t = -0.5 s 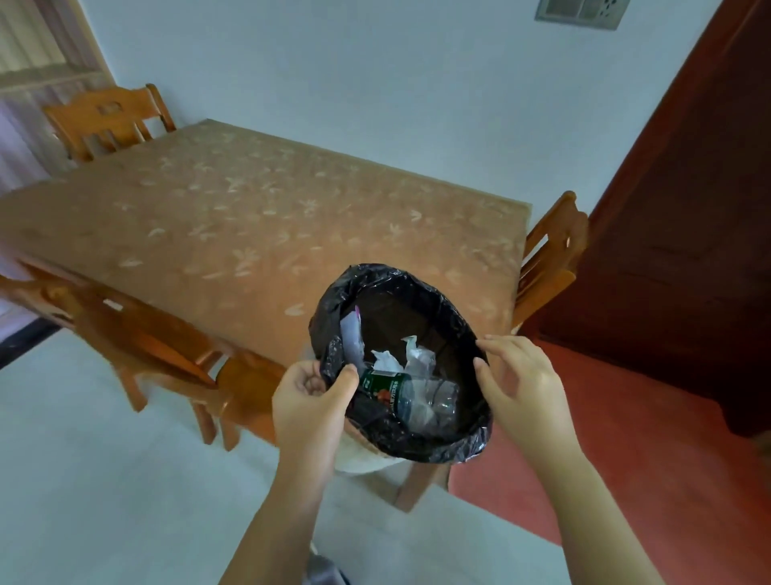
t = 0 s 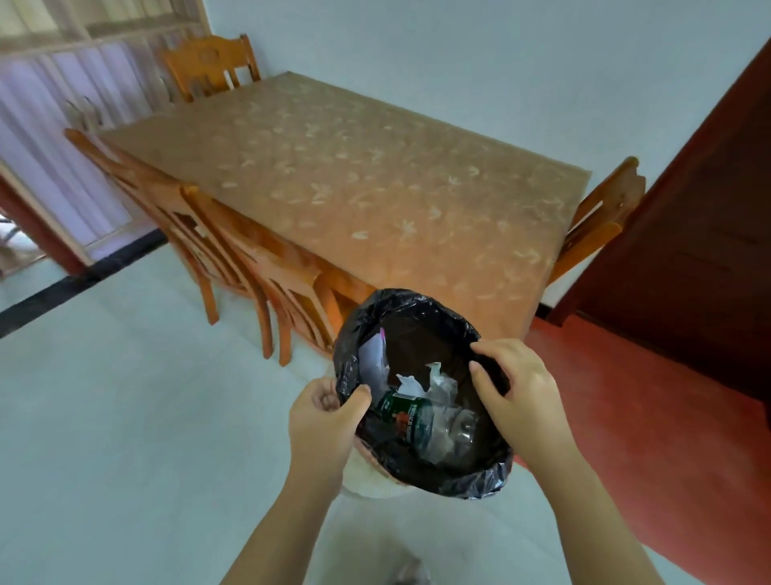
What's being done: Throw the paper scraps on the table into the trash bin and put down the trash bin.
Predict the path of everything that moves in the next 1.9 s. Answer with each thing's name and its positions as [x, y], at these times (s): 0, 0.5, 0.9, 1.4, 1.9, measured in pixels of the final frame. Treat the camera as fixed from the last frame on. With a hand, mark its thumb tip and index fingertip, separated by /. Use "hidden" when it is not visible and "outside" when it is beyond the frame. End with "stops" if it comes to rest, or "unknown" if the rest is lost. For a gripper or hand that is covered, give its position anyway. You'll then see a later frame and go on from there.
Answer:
trash bin with black liner: [422, 393] [37, 565] [62, 482] [143, 411] [199, 426]
left hand: [360, 388]/[349, 401] outside [7, 502]/outside [104, 431]/[99, 432] [167, 448]/[166, 451]
right hand: [471, 364]/[468, 346] [158, 515]/[170, 488] [143, 459]/[154, 442] [181, 416]/[189, 407] [217, 437]/[226, 428]

